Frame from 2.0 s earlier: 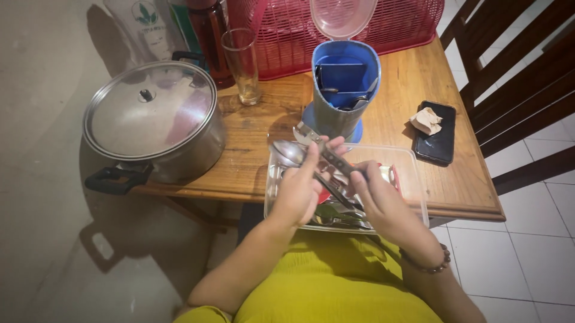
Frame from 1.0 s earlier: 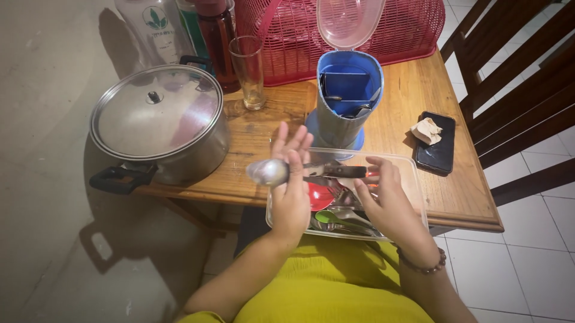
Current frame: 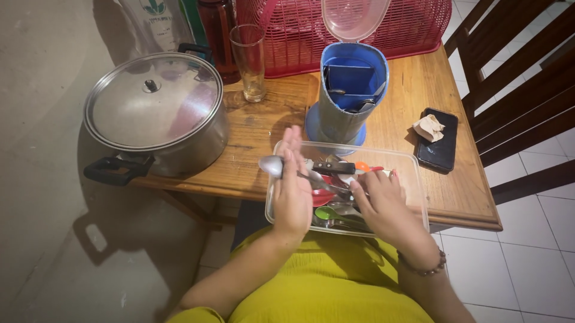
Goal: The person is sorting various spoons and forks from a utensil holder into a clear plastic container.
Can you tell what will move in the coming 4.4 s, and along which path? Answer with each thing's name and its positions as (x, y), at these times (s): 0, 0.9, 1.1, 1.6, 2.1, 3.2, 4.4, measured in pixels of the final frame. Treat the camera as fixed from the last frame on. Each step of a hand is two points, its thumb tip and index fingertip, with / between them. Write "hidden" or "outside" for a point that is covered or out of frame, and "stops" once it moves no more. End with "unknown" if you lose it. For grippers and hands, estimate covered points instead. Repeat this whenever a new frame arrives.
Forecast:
large metal spoon: (300, 175) (311, 217) stops
left hand: (284, 151)/(287, 128) (352, 188)/(357, 183) (348, 188)/(353, 178) (347, 199)/(352, 187) (344, 113)/(335, 91) (338, 97)/(330, 70) (346, 28)/(355, 46)
right hand: (351, 184)/(355, 189) (337, 214)/(351, 204) (342, 215)/(354, 202) (349, 215)/(352, 195) (357, 100)/(352, 78) (346, 100)/(329, 74) (374, 58)/(406, 3)

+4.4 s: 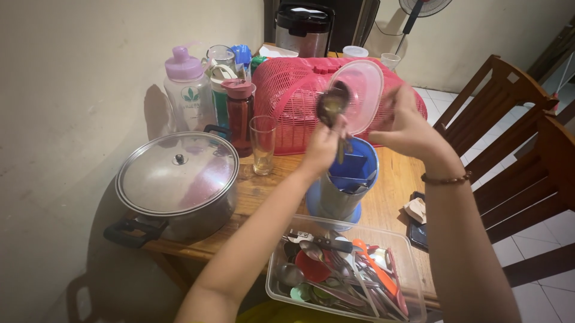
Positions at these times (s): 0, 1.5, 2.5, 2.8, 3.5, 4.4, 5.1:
bunch of metal spoons: (336, 117) (338, 126) (342, 119) (336, 123) (296, 227) (305, 247) (313, 241)
yellow-handled utensil: hidden (353, 114) (351, 101) (341, 104) (294, 210) (311, 229) (329, 225)
white plastic knife: hidden hidden (360, 133) (356, 135) (323, 219) hidden hidden
left hand: (338, 118)/(346, 131) (340, 124)/(347, 138) (359, 119)/(359, 124) (355, 125)/(354, 124) (308, 222)/(318, 245) (328, 240)/(333, 239) (333, 237)/(337, 226)
right hand: (361, 142)/(384, 104) (372, 131)/(375, 129) (368, 119)/(368, 100) (357, 108)/(378, 94) (334, 249)/(325, 247) (334, 262)/(334, 255) (345, 253)/(345, 256)

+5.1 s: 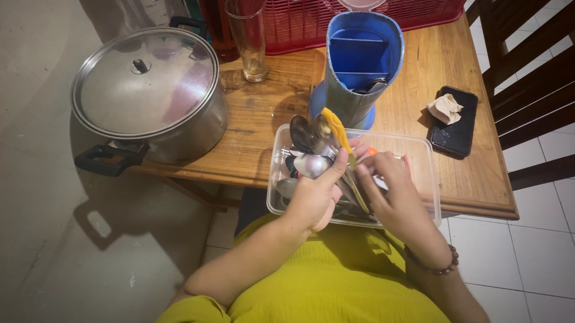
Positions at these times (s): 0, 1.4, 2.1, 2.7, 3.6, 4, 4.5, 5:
bunch of metal spoons: (322, 157) (319, 163) (314, 167) (308, 164) (326, 155) (332, 158) (329, 162) (325, 160)
yellow-handled utensil: (341, 136) (404, 163) stops
left hand: (345, 151)/(350, 139) (327, 162)/(340, 154) (333, 165)/(332, 146) (331, 159)/(330, 141) (305, 147)/(294, 129) (335, 179)/(307, 128) (316, 186)/(312, 159) (340, 186)/(338, 173)
right hand: (358, 168)/(358, 172) (367, 168)/(361, 164) (350, 180)/(348, 170) (351, 178)/(348, 175) (371, 182)/(366, 183) (377, 173)/(371, 170) (358, 193)/(361, 175) (364, 184)/(364, 179)

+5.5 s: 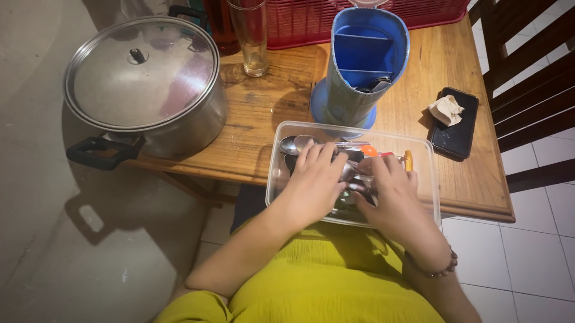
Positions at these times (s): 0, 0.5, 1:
left hand: (343, 185)/(343, 160) (348, 191)/(350, 169) (353, 187)/(353, 170)

